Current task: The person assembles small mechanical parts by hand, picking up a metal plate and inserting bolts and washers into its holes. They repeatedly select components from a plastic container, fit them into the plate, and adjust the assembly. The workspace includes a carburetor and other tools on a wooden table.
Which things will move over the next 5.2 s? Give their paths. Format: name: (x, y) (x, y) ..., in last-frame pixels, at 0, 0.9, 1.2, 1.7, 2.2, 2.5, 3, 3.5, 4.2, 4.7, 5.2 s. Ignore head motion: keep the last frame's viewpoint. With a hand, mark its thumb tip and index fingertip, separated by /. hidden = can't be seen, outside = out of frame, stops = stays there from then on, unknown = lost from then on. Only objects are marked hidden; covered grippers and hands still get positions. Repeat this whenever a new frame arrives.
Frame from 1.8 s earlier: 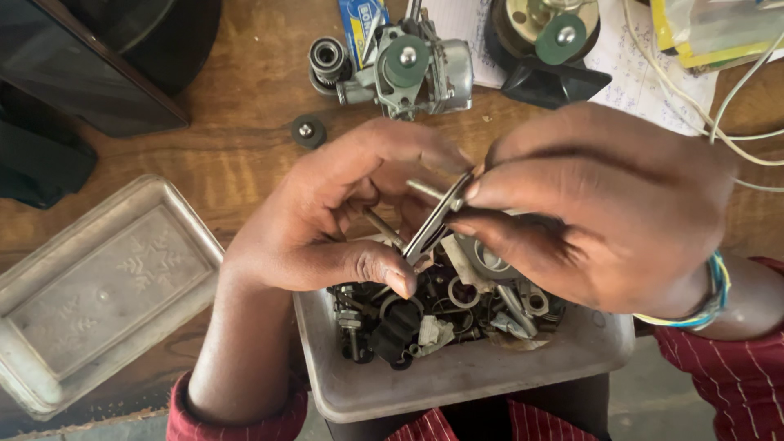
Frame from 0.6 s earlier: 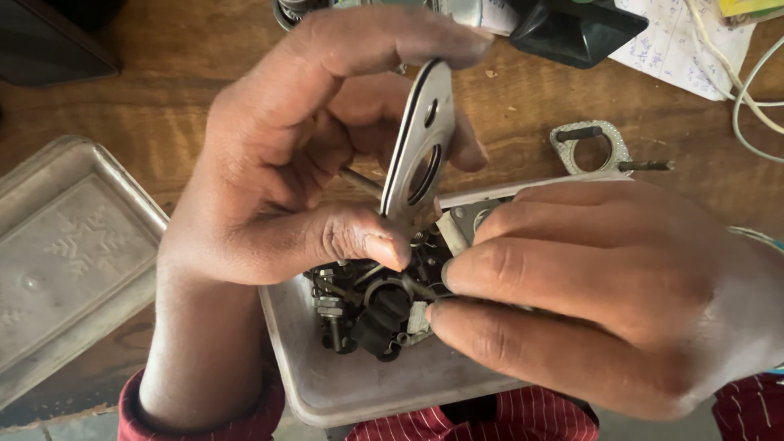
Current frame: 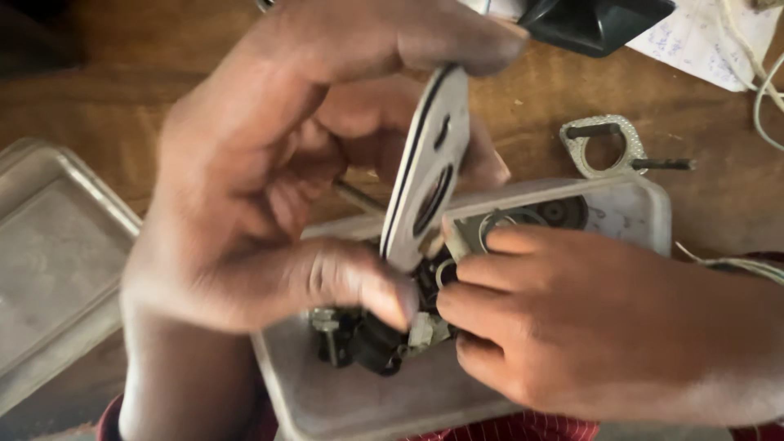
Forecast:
oval metal flange plate with a bolt through it: (426, 169) (462, 146) (458, 150) (459, 154) (462, 139) (467, 144) (434, 115) (440, 111) (436, 121) (445, 126) (451, 127)
black ribbed rubber boot: (380, 344) (380, 344) (380, 344) (380, 344) (380, 344) (380, 344) (380, 344) (380, 344) (377, 351) (411, 281) (440, 249)
left hand: (413, 275)/(430, 1) (426, 299)/(435, 18) (432, 312)/(424, 14) (414, 297)/(426, 36) (431, 292)/(428, 34) (435, 283)/(428, 33) (447, 274)/(435, 30) (448, 266)/(433, 34) (443, 252)/(432, 43) (431, 249)/(419, 55) (432, 236)/(421, 51)
right hand: (524, 355)/(526, 334) (502, 365)/(528, 367) (441, 332)/(442, 291) (441, 297)/(433, 263) (477, 261)/(465, 240) (463, 272)/(442, 231) (460, 302)/(422, 257) (475, 297)/(452, 271) (484, 365)/(426, 361) (490, 312)/(413, 288) (504, 291)/(452, 264)

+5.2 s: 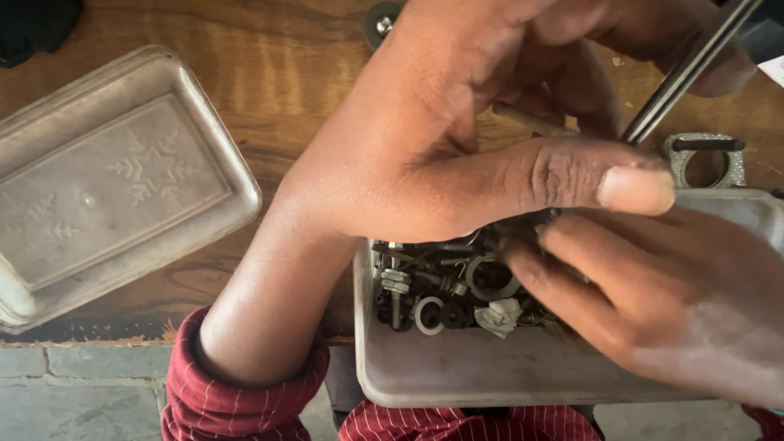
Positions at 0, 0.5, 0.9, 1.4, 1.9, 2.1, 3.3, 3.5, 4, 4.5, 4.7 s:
oval metal flange plate with a bolt through it: (692, 67) (687, 63) (704, 44) (715, 35) (708, 24) (712, 52) (693, 62) (705, 63) (704, 6) outside outside
long bolt with dark head: hidden hidden hidden hidden hidden (644, 263) outside outside outside (739, 233) outside
left hand: (618, 182)/outside (613, 185)/(692, 17) (639, 154)/outside (659, 145)/outside (628, 139)/outside (624, 183)/outside (674, 215)/outside (671, 214)/outside (710, 162)/outside (621, 106)/outside (672, 55)/outside
right hand: (570, 285)/(521, 249) (478, 335)/(435, 296) (464, 317)/(435, 270) (456, 295)/(447, 277) (620, 315)/(565, 280) (714, 249)/(691, 228) outside outside outside outside/(783, 164) outside

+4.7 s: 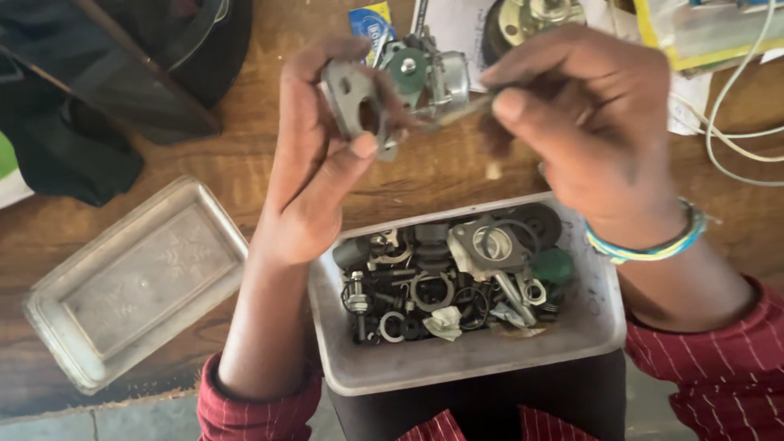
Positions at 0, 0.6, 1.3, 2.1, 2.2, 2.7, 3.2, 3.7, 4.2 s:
oval metal flange plate with a bolt through it: (359, 108) (365, 114) (370, 159) (370, 178) (370, 178) (363, 184) stops
long bolt with dark head: (456, 113) (443, 117) (430, 165) (437, 172) (437, 171) (440, 170) (434, 170) (434, 167) (431, 173)
left hand: (379, 136)/(350, 48) (372, 116)/(360, 78) (441, 181)/(427, 139) (438, 181)/(427, 157) (437, 181)/(426, 161) (439, 179)/(427, 158) (431, 180)/(421, 157) (427, 182)/(416, 159) (428, 186)/(415, 163)
right hand: (511, 90)/(495, 88) (497, 110)/(485, 97) (467, 159)/(473, 149) (451, 176)/(457, 152) (449, 180)/(456, 153) (457, 177)/(452, 146) (448, 171)/(452, 150) (457, 163)/(451, 147) (451, 158)/(473, 166)

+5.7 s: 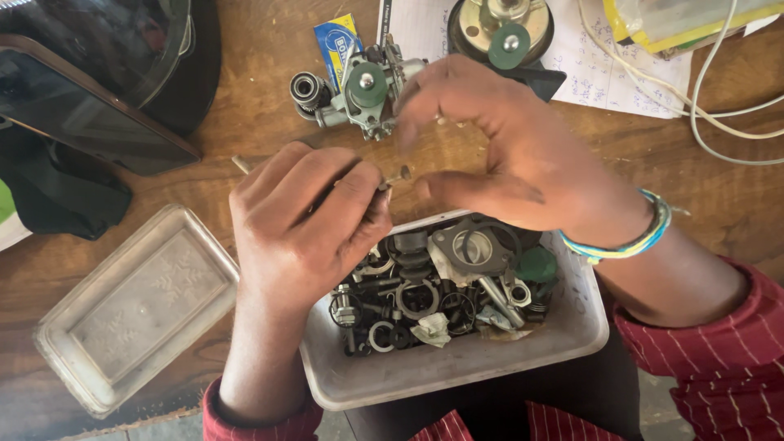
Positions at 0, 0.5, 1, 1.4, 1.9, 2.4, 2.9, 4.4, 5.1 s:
left hand: (388, 190)/(373, 172) (389, 196)/(371, 174) (385, 193)/(369, 171) (387, 194)/(368, 171) (386, 186)/(369, 166) (380, 189)/(365, 171) (378, 187)/(364, 169) (371, 183)/(360, 165) (370, 182)/(360, 166)
right hand: (410, 200)/(410, 145) (405, 181)/(403, 150) (409, 203)/(406, 146) (404, 176)/(406, 152) (400, 178)/(412, 145) (420, 174)/(417, 145) (412, 181)/(413, 149) (421, 178)/(413, 127) (410, 159)/(411, 145)

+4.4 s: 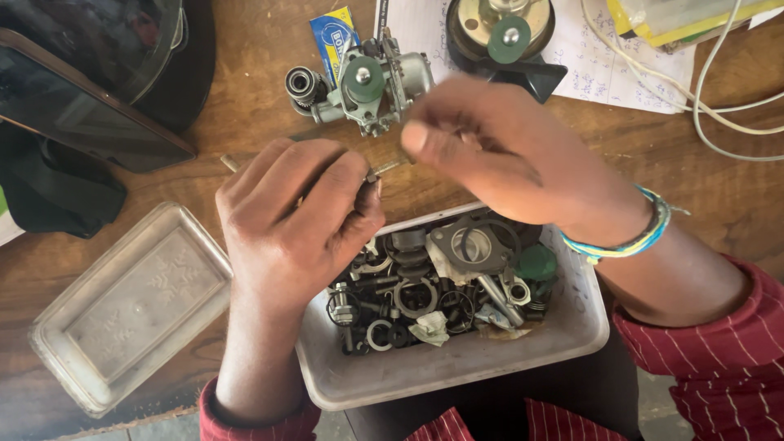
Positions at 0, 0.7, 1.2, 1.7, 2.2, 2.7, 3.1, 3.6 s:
right hand: (419, 175)/(411, 124) (408, 157)/(408, 142) (416, 175)/(412, 123) (414, 144)/(417, 139) (425, 165)/(418, 119) (416, 146)/(414, 128) (416, 154)/(415, 138) (416, 128)/(413, 152)

